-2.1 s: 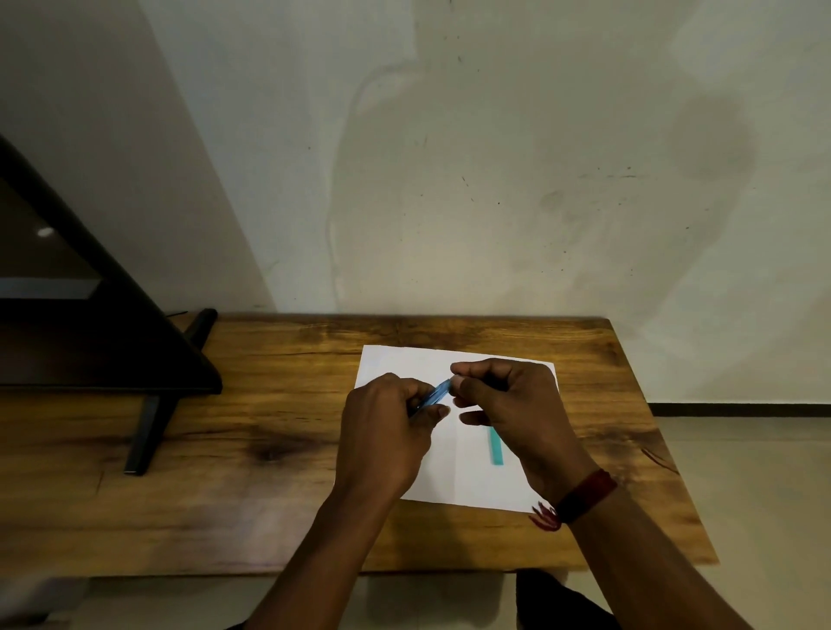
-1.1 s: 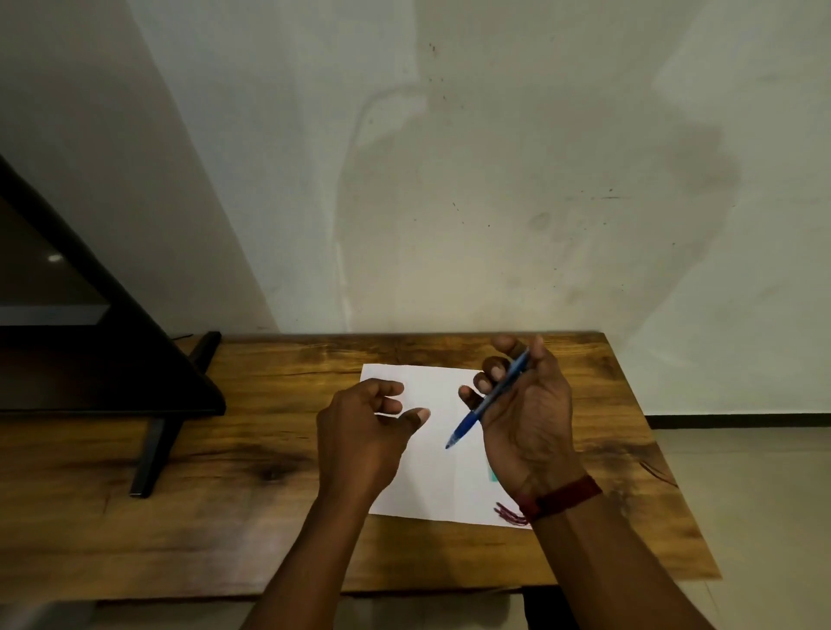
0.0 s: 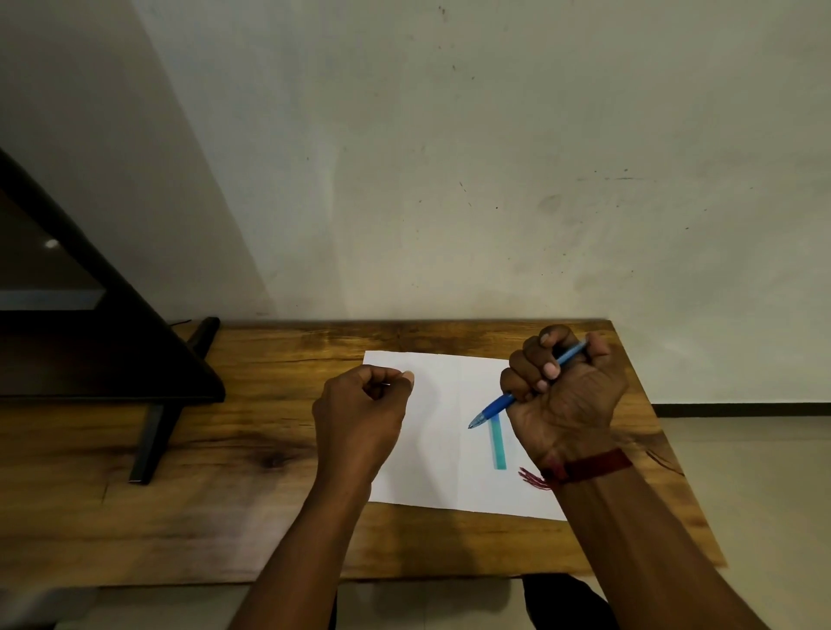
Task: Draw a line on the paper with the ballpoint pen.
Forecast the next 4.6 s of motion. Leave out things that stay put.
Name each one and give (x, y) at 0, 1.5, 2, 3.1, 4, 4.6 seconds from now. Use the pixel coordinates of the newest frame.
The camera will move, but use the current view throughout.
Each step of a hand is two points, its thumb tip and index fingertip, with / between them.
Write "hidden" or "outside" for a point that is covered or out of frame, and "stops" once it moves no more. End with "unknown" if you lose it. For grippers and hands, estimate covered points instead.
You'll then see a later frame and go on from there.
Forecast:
blue pen: (527, 384) (544, 374) (551, 368) (550, 369) (544, 370) (542, 371)
left hand: (406, 370)/(406, 378) (393, 369)/(393, 369) (437, 477)/(409, 422) (421, 409)/(392, 380) (420, 400)/(393, 376) (421, 400)/(396, 375)
right hand: (584, 331)/(548, 349) (596, 326)/(562, 356) (623, 316)/(569, 351) (608, 320)/(569, 353) (597, 320)/(564, 355) (584, 327)/(561, 354)

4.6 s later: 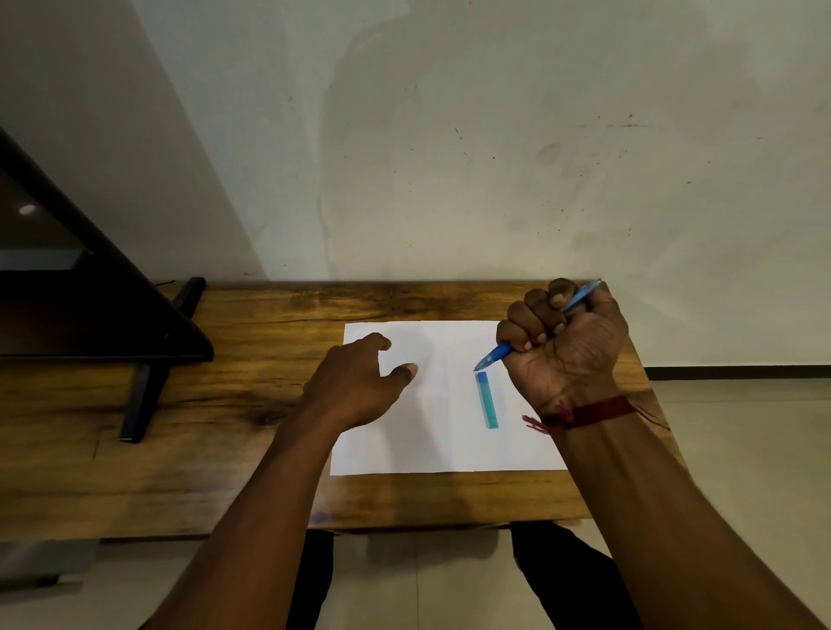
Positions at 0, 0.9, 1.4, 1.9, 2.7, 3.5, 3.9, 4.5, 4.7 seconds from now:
right hand: (582, 280)/(558, 307) (587, 276)/(554, 308) (594, 270)/(557, 309) (588, 273)/(556, 308) (597, 278)/(550, 310) (587, 271)/(552, 311) (585, 271)/(552, 311) (596, 271)/(552, 311) (592, 271)/(552, 310)

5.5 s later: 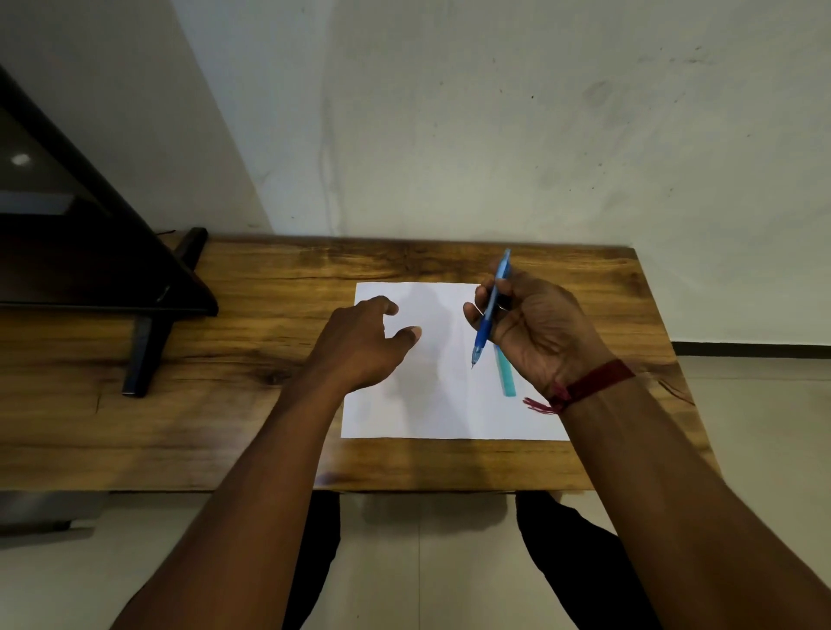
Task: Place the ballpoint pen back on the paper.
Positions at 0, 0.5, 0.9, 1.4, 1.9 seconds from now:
blue pen: (491, 309) (459, 337) (443, 361) stops
left hand: (418, 320)/(395, 301) (408, 359)/(401, 322) (409, 375)/(401, 332) (413, 373)/(400, 330) (408, 368)/(398, 325)
right hand: (491, 282)/(485, 274) (437, 316)/(456, 304) (423, 337)/(448, 324) (424, 338)/(452, 327) (432, 335)/(461, 330)

